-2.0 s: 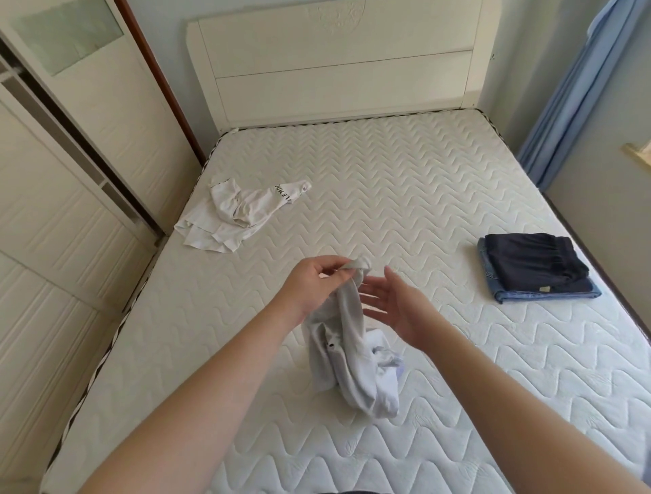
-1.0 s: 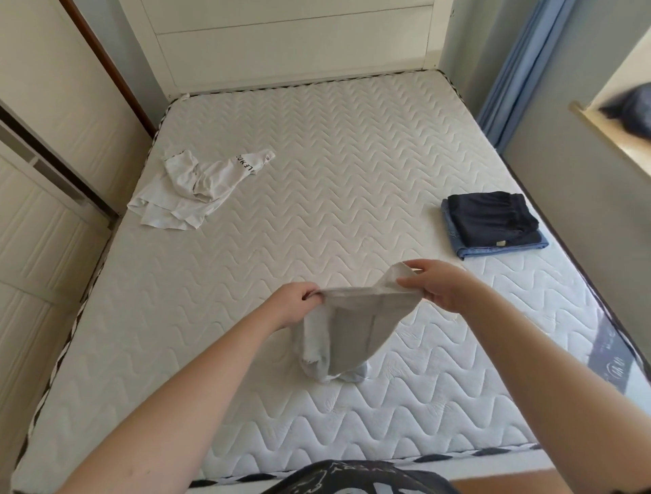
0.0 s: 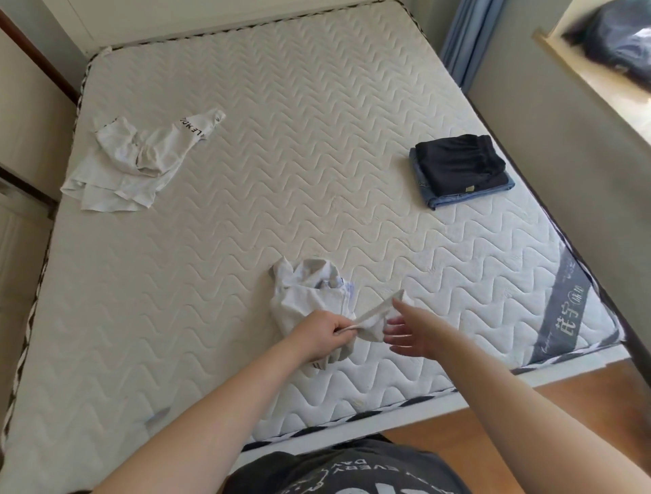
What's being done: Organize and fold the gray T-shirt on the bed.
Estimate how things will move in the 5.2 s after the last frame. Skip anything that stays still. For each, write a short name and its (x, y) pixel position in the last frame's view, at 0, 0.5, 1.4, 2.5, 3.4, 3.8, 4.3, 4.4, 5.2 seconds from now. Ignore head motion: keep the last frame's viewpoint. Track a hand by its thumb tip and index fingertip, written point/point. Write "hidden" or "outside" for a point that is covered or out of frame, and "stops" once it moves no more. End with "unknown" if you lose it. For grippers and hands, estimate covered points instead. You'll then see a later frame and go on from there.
gray T-shirt with plaid collar and cuffs: (320, 301) (318, 306) (330, 335) (324, 326) (281, 357) (280, 382) (285, 265) (277, 222) (244, 176)
left hand: (352, 332)/(352, 336) (353, 339)/(351, 332) (339, 302)/(341, 287) (269, 316)/(264, 318) (121, 438)/(128, 438) (126, 477)/(128, 477) (90, 211)/(94, 207) (49, 124)/(52, 119) (93, 228)/(98, 227)
right hand: (389, 300)/(386, 324) (384, 325)/(382, 326) (376, 318)/(378, 318) (400, 331)/(388, 334) (384, 418)/(396, 413) (404, 466)/(404, 474) (351, 162)/(348, 163) (351, 60)/(343, 58) (363, 170)/(362, 173)

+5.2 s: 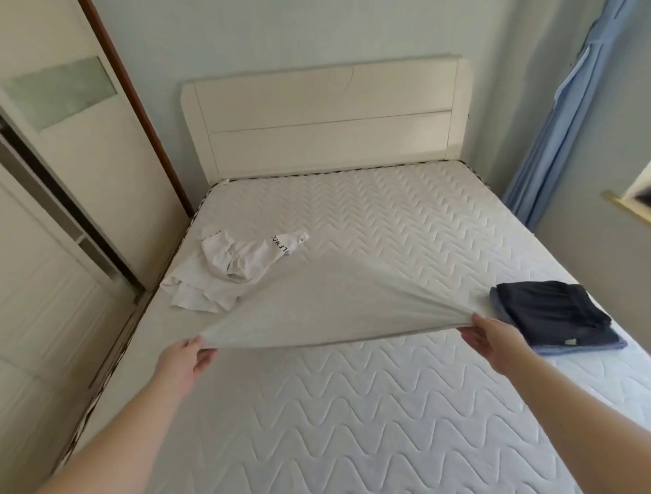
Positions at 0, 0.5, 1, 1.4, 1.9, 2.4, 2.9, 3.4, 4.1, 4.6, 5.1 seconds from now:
gray T-shirt with plaid collar and cuffs: (331, 297) (337, 425) (336, 458) (339, 462) (340, 463) (340, 463) (340, 463) (340, 463) (343, 439) (348, 443) (339, 442)
left hand: (201, 340)/(207, 340) outside outside outside outside outside (174, 486)/(178, 458) (222, 400)/(226, 383) (233, 362)/(224, 364) (211, 391)/(212, 398) (204, 394)/(200, 408)
right hand: (471, 317)/(470, 320) outside outside outside outside outside (285, 454)/(297, 418) (280, 395)/(289, 372) (289, 365)/(290, 346) (283, 365)/(293, 347) (247, 390)/(246, 373)

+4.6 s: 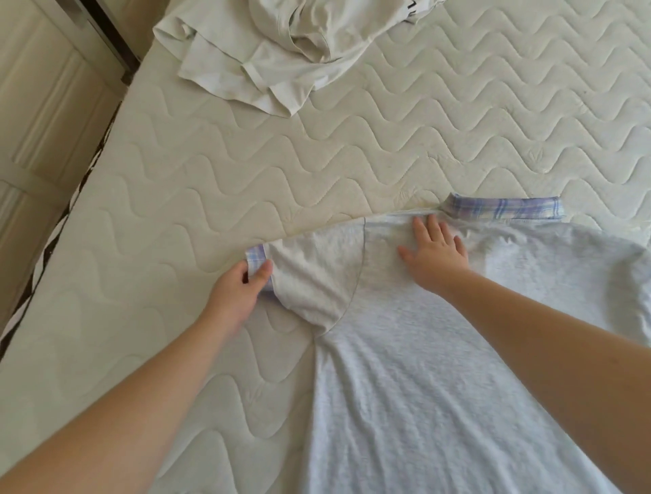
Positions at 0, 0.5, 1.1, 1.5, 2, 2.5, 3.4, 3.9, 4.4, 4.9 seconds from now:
gray T-shirt with plaid collar and cuffs: (488, 387) (493, 395) (489, 391) (493, 394) (491, 393) (489, 387) (492, 398) (511, 403) (513, 403) (524, 409)
left hand: (269, 265)/(268, 273) (261, 276)/(253, 299) (276, 323)/(278, 337) (277, 334)/(275, 327) (284, 346)/(284, 352) (282, 267)/(270, 255) (362, 250)/(357, 247) (442, 259)/(465, 260) (398, 219)/(406, 220) (410, 217)/(400, 213)
right hand: (400, 244)/(418, 215) (343, 281)/(339, 248) (337, 318)/(337, 284) (346, 325)/(338, 330) (356, 316)/(347, 330) (339, 311)/(338, 332) (429, 263)/(398, 263) (528, 297)/(478, 297) (502, 303)/(485, 319) (518, 305)/(515, 314)

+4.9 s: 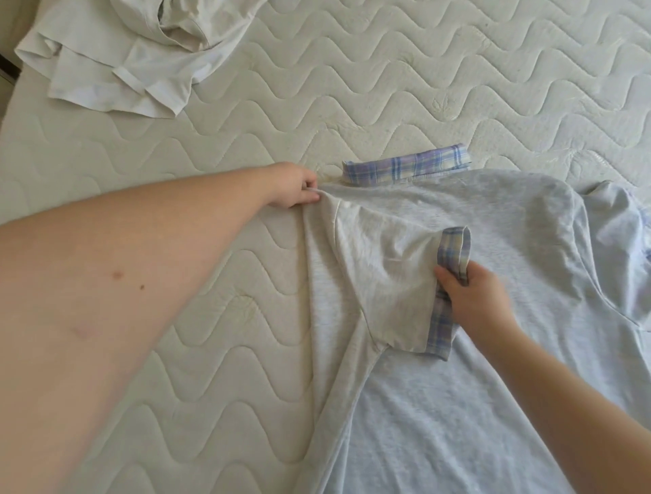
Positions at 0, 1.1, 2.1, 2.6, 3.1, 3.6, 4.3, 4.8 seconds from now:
gray T-shirt with plaid collar and cuffs: (483, 367) (493, 435) outside outside outside (501, 493) (492, 431) (485, 392)
left hand: (316, 196)/(308, 193) outside outside outside outside outside (310, 332)/(304, 329) (317, 194)/(310, 204)
right hand: (436, 266)/(434, 276) (324, 468)/outside outside outside outside outside (411, 354)/(413, 357) (444, 313)/(438, 329)

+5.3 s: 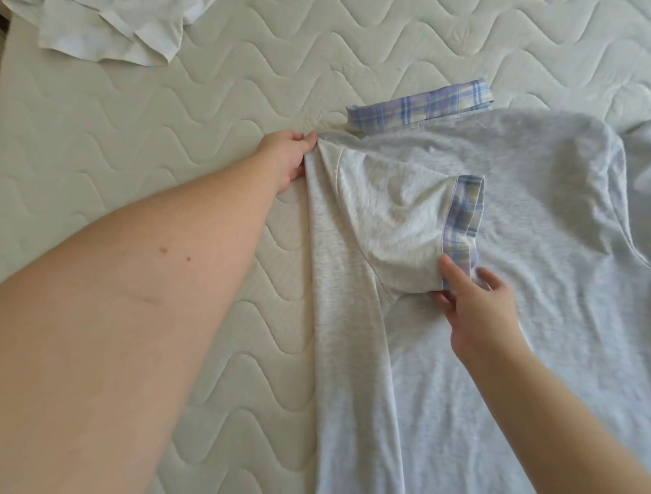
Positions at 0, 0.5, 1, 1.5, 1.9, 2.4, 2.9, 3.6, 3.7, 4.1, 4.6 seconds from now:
gray T-shirt with plaid collar and cuffs: (488, 341) (497, 345) (491, 345) (483, 337) (487, 338) (491, 334) (487, 335) (484, 346) (483, 345) (490, 359) (490, 359)
left hand: (316, 135)/(311, 140) (314, 133)/(313, 140) (342, 190)/(332, 194) (352, 210)/(339, 187) (368, 230)/(366, 201) (341, 162)/(339, 156) (354, 221)/(341, 236) (342, 277)/(328, 283) (338, 276)/(327, 281) (384, 306)/(379, 260) (492, 325)/(503, 286)
right hand: (444, 254)/(474, 260) (458, 266)/(467, 278) (444, 286)/(453, 284) (475, 232)/(503, 225) (444, 202)/(454, 225) (376, 305)/(365, 277) (430, 296)/(454, 267) (474, 291)/(467, 286) (474, 300)/(465, 291) (452, 340)/(437, 292) (629, 365)/outside

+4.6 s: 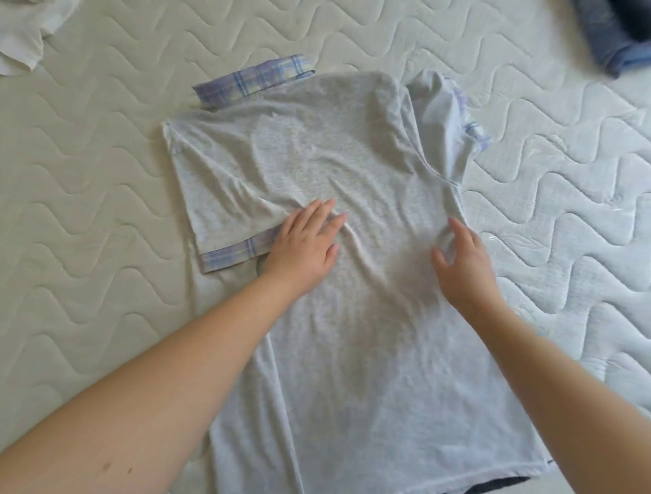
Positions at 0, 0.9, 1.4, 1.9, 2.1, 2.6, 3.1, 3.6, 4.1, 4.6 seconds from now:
gray T-shirt with plaid collar and cuffs: (361, 285) (334, 263) (333, 251) (334, 251) (335, 248) (331, 254) (332, 252) (336, 225) (327, 239) (305, 272)
left hand: (335, 243)/(341, 212) (386, 127)/(382, 90) (372, 136)/(372, 99) (371, 141)/(375, 106) (373, 142)/(381, 113) (372, 142)/(382, 110) (372, 143)/(379, 116) (374, 140)/(367, 103) (317, 68)/(344, 93) (281, 160)/(291, 162)
right hand: (434, 250)/(450, 219) (490, 176)/(493, 180) (430, 117)/(437, 99) (493, 117)/(506, 117) (487, 108)/(517, 103) (483, 160)/(496, 177) (475, 168)/(498, 156) (486, 105)/(478, 116) (369, 127)/(358, 98) (350, 274)/(363, 231)

